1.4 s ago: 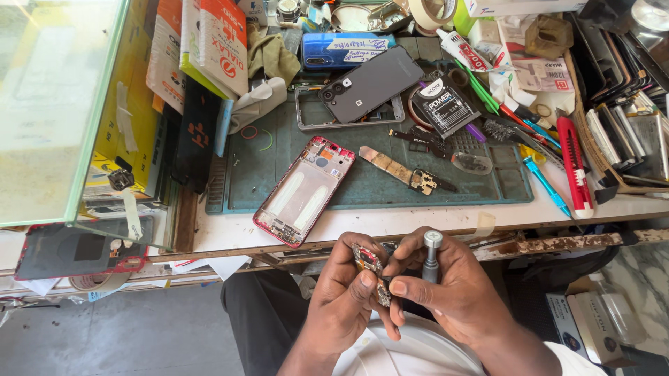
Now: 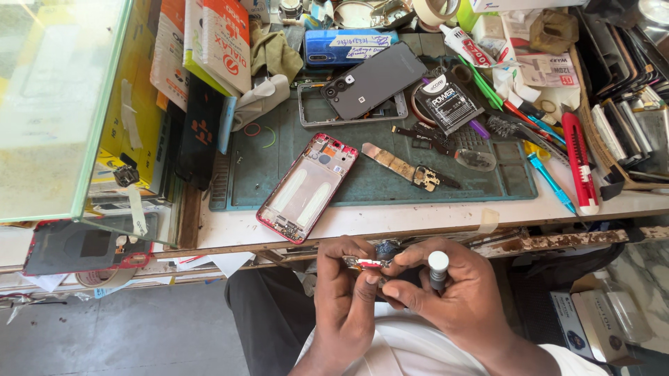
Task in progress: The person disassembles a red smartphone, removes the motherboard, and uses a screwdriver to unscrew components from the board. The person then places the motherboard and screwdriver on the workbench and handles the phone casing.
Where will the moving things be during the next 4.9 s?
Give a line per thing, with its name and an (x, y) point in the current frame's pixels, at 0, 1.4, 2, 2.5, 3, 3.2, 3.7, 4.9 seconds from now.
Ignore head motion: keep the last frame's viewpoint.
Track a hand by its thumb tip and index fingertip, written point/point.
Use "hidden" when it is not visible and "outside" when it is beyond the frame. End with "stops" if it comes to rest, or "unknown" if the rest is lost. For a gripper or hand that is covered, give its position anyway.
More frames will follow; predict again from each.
phone motherboard with copper shields: (366, 264) (388, 266) (418, 184) (437, 78) (417, 68) (417, 93) (419, 91) (429, 97)
silver-capped screwdriver: (438, 272) (455, 267) (470, 181) (474, 66) (443, 76) (439, 115) (444, 121) (475, 103)
left hand: (373, 267)/(363, 252) (394, 268)/(396, 252) (402, 221)/(389, 185) (378, 221)/(375, 209) (368, 212)/(363, 203) (367, 208)/(361, 199) (368, 206)/(364, 198) (379, 210)/(376, 200)
right hand: (396, 291)/(401, 265) (415, 260)/(423, 234) (446, 193)/(452, 173) (458, 83)/(466, 72) (439, 87)/(442, 63) (444, 114)/(434, 95) (444, 120)/(433, 101) (469, 114)/(446, 72)

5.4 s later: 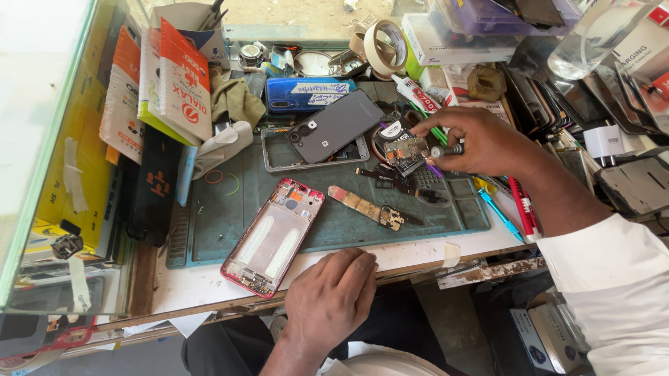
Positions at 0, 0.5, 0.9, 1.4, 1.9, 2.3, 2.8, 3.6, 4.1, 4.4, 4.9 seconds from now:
phone motherboard with copper shields: (405, 150) (417, 163) (421, 174) (426, 190) (433, 211) (433, 221) (429, 229) (409, 235) (403, 243) stops
silver-capped screwdriver: (445, 151) (473, 153) (482, 164) (505, 178) (492, 190) (496, 203) (495, 224) (470, 232) (460, 231) stops
left hand: (372, 268)/(368, 259) (379, 262)/(371, 240) (393, 241)/(377, 207) (419, 219)/(400, 178) (411, 212)/(407, 199) (397, 233)/(407, 207) (421, 250)/(420, 236) (403, 248)/(402, 236) (391, 234)/(392, 234) stops
right hand: (437, 166)/(417, 132) (447, 173)/(444, 154) (453, 187)/(455, 167) (472, 193)/(473, 179) (462, 208)/(457, 195) (461, 234)/(462, 211) (455, 250)/(463, 229) (429, 241)/(429, 232) (428, 238)/(419, 231) stops

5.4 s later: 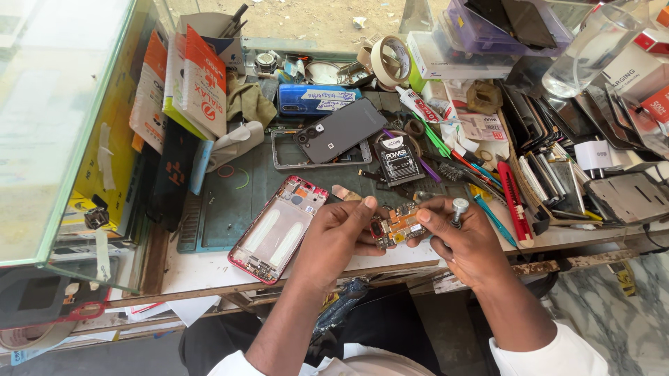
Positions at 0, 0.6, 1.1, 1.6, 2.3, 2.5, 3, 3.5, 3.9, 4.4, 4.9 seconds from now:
phone motherboard with copper shields: (399, 226) (401, 223) (406, 225) (408, 223) (410, 224) (409, 224) (410, 225) (411, 227) (413, 233) stops
silver-capped screwdriver: (458, 213) (461, 216) (459, 224) (467, 229) (464, 238) (465, 236) (466, 237) (469, 228) (468, 233) stops
left hand: (373, 200)/(388, 217) (381, 218)/(393, 214) (386, 227)/(397, 215) (384, 233)/(385, 217) (386, 226)/(376, 214) (387, 228)/(377, 215) (388, 231)/(376, 223) (379, 236)/(384, 209) (379, 242)/(387, 217) (385, 241)/(389, 226) (378, 238)/(384, 222)
right hand: (425, 215)/(419, 214) (429, 216)/(421, 212) (429, 224)/(421, 217) (432, 224)/(425, 214) (429, 227)/(423, 223) (429, 226)/(422, 222) (431, 229)/(425, 224) (439, 222)/(431, 217) (446, 222)/(434, 217) (449, 222)/(433, 218) (443, 224)/(431, 220)

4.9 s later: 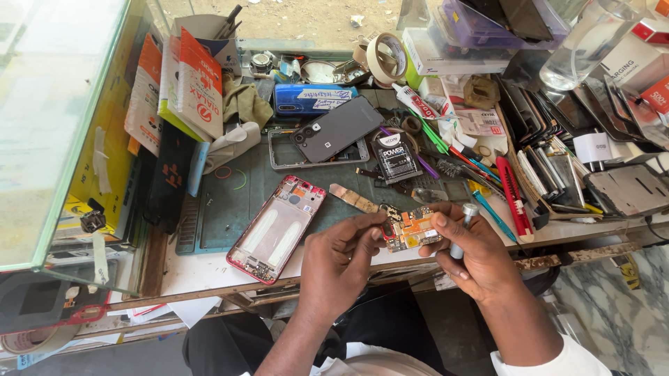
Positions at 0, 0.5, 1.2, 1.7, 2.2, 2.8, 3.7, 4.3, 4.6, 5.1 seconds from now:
phone motherboard with copper shields: (412, 230) (402, 228) (393, 228) (393, 230) (397, 244) (393, 254) (384, 254) (373, 265) (383, 249) (395, 240)
silver-capped screwdriver: (464, 228) (455, 219) (447, 234) (447, 251) (440, 270) (435, 302) (420, 307) (406, 316) (411, 305) (414, 293)
left hand: (376, 231)/(381, 216) (375, 233)/(374, 209) (385, 236)/(377, 229) (388, 238)/(382, 219) (382, 256)/(385, 245) (379, 275)/(377, 264) (361, 260)/(359, 238) (357, 256)/(365, 235) (357, 249)/(343, 213) (376, 258)/(381, 260)
right hand: (442, 217)/(429, 213) (429, 222)/(424, 214) (415, 237)/(416, 223) (414, 243)/(419, 226) (408, 255)/(418, 241) (404, 268)/(419, 270) (394, 272)/(403, 270) (377, 287)/(381, 282) (383, 276)/(389, 269) (395, 266)/(400, 259)

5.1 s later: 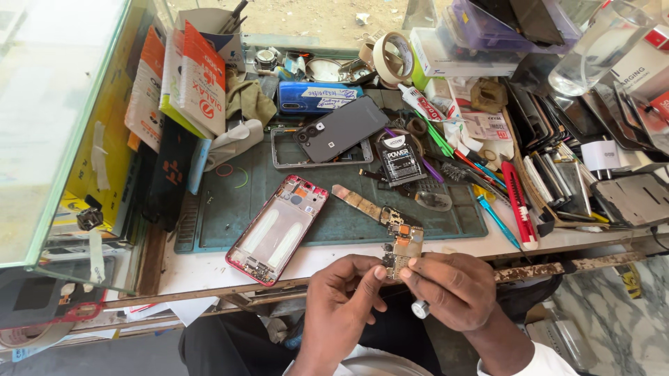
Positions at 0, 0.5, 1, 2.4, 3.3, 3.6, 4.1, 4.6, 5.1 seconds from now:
phone motherboard with copper shields: (403, 252) (405, 235) (402, 156) (395, 164) stops
silver-capped screwdriver: (421, 307) (423, 290) (419, 178) (429, 206) (432, 185) (454, 230) (432, 258) (436, 263) (446, 250)
small black and gold phone sub-board: (394, 217) (394, 217) (394, 217) (394, 217) (408, 177) (413, 247) (396, 274) (390, 274) (396, 259)
left hand: (382, 269)/(387, 270) (377, 268)/(382, 265) (379, 275)/(375, 262) (382, 280)/(379, 271) (384, 282)/(382, 272) (372, 268)/(368, 243) (378, 265)/(376, 253) (372, 261)/(376, 257) (372, 262)/(377, 243)
right hand: (402, 277)/(408, 271) (405, 258)/(411, 255) (414, 172)/(409, 160) (416, 207)/(405, 183) (410, 199)/(416, 167) (428, 244)/(417, 235) (411, 265)/(397, 265) (405, 263)/(395, 273) (409, 250)/(400, 251)

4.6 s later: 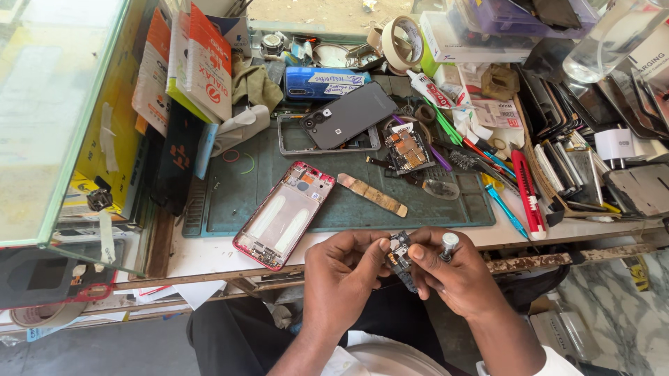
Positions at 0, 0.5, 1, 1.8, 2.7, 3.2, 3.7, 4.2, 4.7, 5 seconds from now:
silver-capped screwdriver: (447, 247) (458, 234) (458, 232) (455, 235) (446, 251) (437, 273) (451, 264) (482, 236) (465, 248) (456, 262)
small black and gold phone sub-board: (400, 258) (407, 243) (409, 241) (399, 235) (403, 247) (395, 257) (402, 257) (429, 233) (413, 239) (408, 248)
left hand: (384, 243)/(387, 240) (384, 245)/(388, 227) (388, 247)/(389, 225) (379, 241)/(384, 246) (389, 252)/(387, 241) (387, 258)/(379, 253) (393, 255)/(383, 253) (371, 240)/(369, 241) (401, 242)/(398, 229) (395, 246)/(392, 242)
right hand: (416, 247)/(406, 256) (420, 234)/(410, 236) (421, 233)/(410, 217) (420, 231)/(413, 227) (404, 251)/(407, 248) (403, 264)/(408, 253) (406, 259)/(411, 256) (438, 229)/(439, 224) (422, 239)/(424, 235) (410, 250)/(421, 245)

